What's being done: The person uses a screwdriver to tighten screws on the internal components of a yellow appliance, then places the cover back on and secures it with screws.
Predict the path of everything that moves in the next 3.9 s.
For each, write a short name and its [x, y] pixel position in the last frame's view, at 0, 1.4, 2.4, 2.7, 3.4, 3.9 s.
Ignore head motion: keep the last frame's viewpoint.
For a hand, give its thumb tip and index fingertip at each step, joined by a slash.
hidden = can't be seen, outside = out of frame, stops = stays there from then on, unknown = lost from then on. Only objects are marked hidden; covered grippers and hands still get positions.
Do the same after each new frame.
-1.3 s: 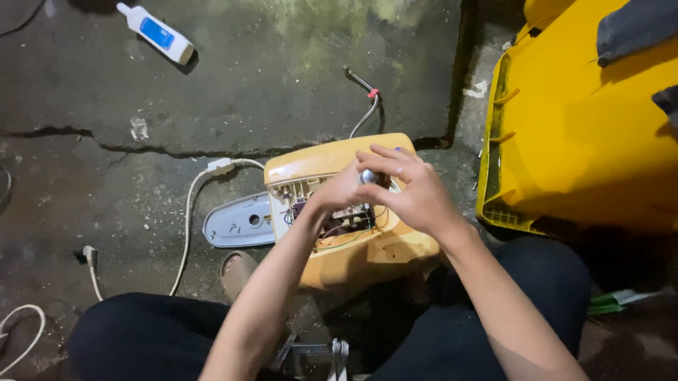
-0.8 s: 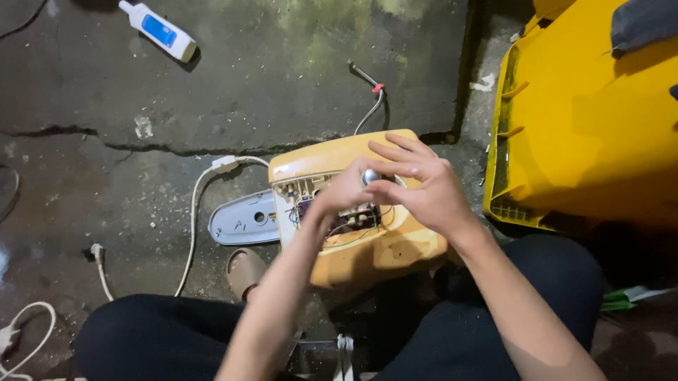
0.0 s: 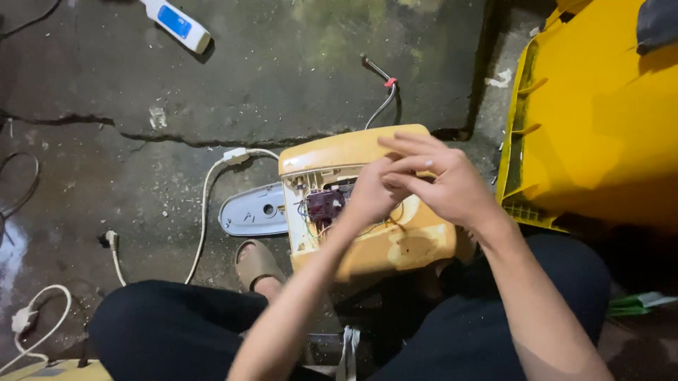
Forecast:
screwdriver with grey and blue handle: [390, 182] [386, 178] [379, 175] [406, 189] [266, 197] [270, 200]
left hand: [419, 190]/[412, 172] [397, 184]/[396, 176] [413, 209]/[413, 206] [423, 214]/[426, 206] [190, 161]/[220, 179] [194, 158]/[225, 179]
right hand: [388, 179]/[383, 171] [384, 183]/[374, 162] [370, 178]/[369, 159] [401, 168]/[394, 164] [380, 203]/[383, 208] [385, 200]/[387, 203]

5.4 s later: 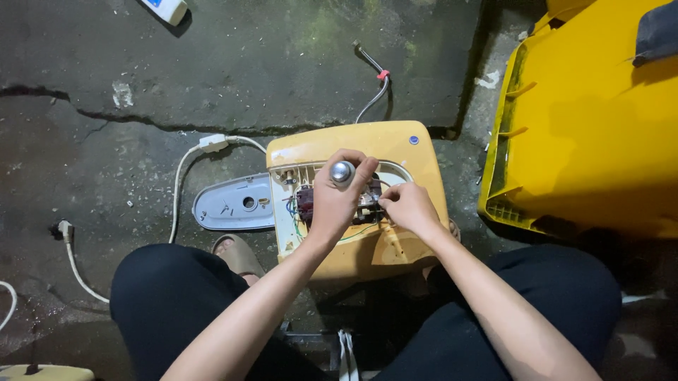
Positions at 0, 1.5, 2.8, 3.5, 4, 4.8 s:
screwdriver with grey and blue handle: [342, 176] [392, 182] [383, 169] [368, 195] [332, 164] [384, 214]
left hand: [377, 162]/[372, 166] [410, 198]/[420, 180] [402, 167]/[405, 171] [378, 168]/[376, 173] [293, 151]/[292, 142] [283, 193]/[291, 189]
right hand: [382, 205]/[381, 203] [410, 187]/[389, 166] [386, 177]/[387, 158] [442, 130]/[438, 138] [407, 147]/[387, 148] [374, 192]/[374, 195]

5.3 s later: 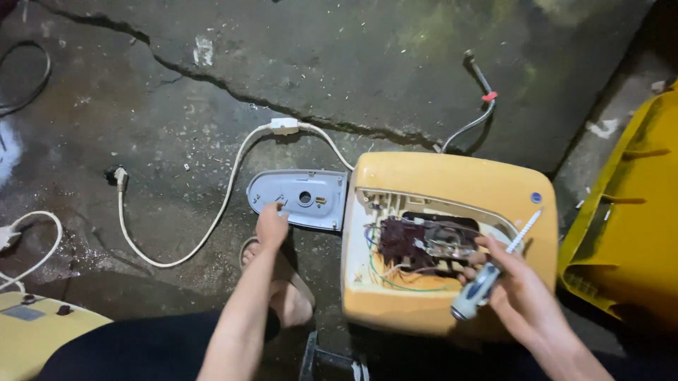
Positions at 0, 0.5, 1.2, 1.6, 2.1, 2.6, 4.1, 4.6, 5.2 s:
screwdriver with grey and blue handle: [494, 269] [499, 264] [490, 266] [487, 268] [481, 269] [486, 271] [475, 273] stops
bunch of small metal screws: [281, 200] [283, 205] [282, 203] [285, 202] [287, 199] [285, 181] [270, 205] [288, 206] [331, 201]
left hand: [286, 213]/[281, 206] [288, 208]/[286, 209] [290, 208]/[288, 201] [291, 204]/[289, 202] [291, 198]/[290, 192] [278, 176]/[279, 172] [276, 207]/[273, 202] [284, 199]/[291, 197] [335, 205]/[332, 199]
right hand: [497, 245]/[479, 240] [499, 243]/[477, 240] [488, 242]/[469, 246] [484, 243]/[463, 249] [479, 241]/[460, 248] [483, 245]/[464, 250] [470, 249]/[453, 257] [467, 248]/[451, 254] [467, 251]/[452, 260]

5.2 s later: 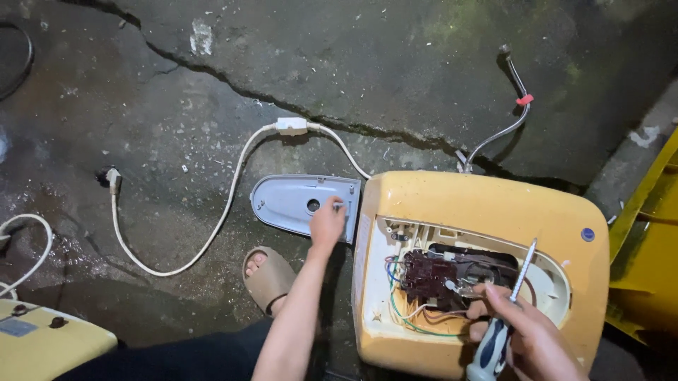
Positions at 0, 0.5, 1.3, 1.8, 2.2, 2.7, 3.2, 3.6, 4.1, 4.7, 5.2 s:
bunch of small metal screws: [338, 205] [338, 200] [308, 204] [287, 207] hidden hidden hidden hidden hidden hidden [296, 154]
left hand: [343, 210]/[340, 203] [344, 207]/[340, 204] [313, 188]/[307, 185] [280, 199]/[285, 198] [249, 195]/[257, 205] [263, 198]/[258, 200] [259, 202]/[251, 204] [240, 198]/[241, 207] [260, 198]/[251, 208] [278, 204]/[271, 201] [299, 160]/[302, 150]

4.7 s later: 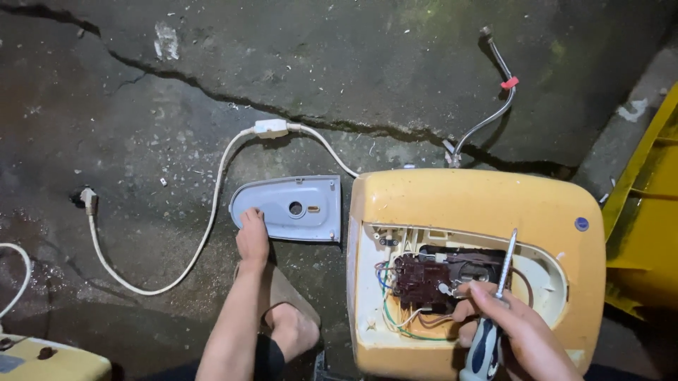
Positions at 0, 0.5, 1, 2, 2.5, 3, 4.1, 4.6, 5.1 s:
screwdriver with grey and blue handle: [494, 309] [493, 309] [504, 313] [647, 295] [567, 298] [588, 298] [572, 291] [562, 325] [534, 329]
oval appliance cover, tan outside and grey inside: [287, 208] [287, 208] [289, 222] [420, 266] [446, 262] [458, 287] [460, 287] [481, 318] [477, 319]
left hand: [263, 216]/[256, 214] [281, 169]/[283, 158] [240, 215]/[240, 203] [523, 242]/[515, 230] [394, 261]/[393, 223] [376, 276]/[363, 237] [376, 277]/[352, 248] [374, 291]/[355, 258] [372, 282]/[348, 251]
right hand: [483, 286]/[461, 294] [482, 286]/[459, 295] [493, 290]/[466, 298] [614, 285]/[612, 275] [576, 291]/[569, 277] [579, 299]/[574, 282] [550, 293]/[565, 270] [544, 353]/[566, 306] [537, 359]/[524, 295]

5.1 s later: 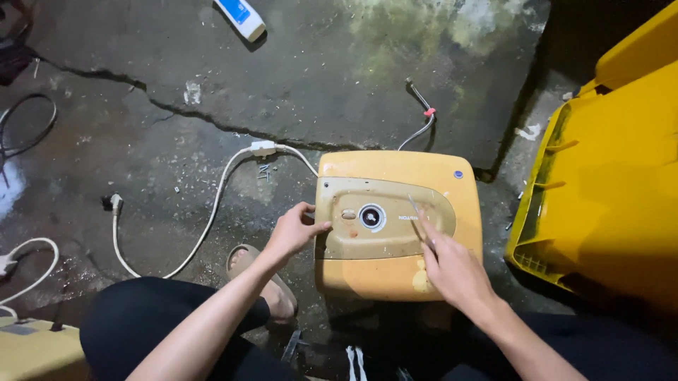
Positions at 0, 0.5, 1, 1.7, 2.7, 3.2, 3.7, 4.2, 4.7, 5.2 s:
screwdriver with grey and blue handle: [426, 233] [409, 229] [384, 246] [334, 221] [323, 244] [321, 227] [328, 232] [332, 234] [328, 237] [329, 231]
left hand: [328, 225]/[313, 212] [302, 211]/[295, 195] [329, 218]/[344, 199] [326, 239]/[330, 231] [325, 254]/[341, 235] [337, 230]/[331, 213] [323, 236]/[341, 217] [334, 245]/[342, 222] [312, 241]/[335, 230] [344, 238]/[317, 223]
right hand: [427, 249]/[420, 214] [398, 236]/[396, 209] [377, 228]/[369, 223] [395, 198]/[379, 212] [328, 256]/[313, 234] [326, 226]/[341, 217] [334, 250]/[324, 225] [325, 245]/[343, 233] [333, 251]/[320, 218] [335, 243]/[325, 226]

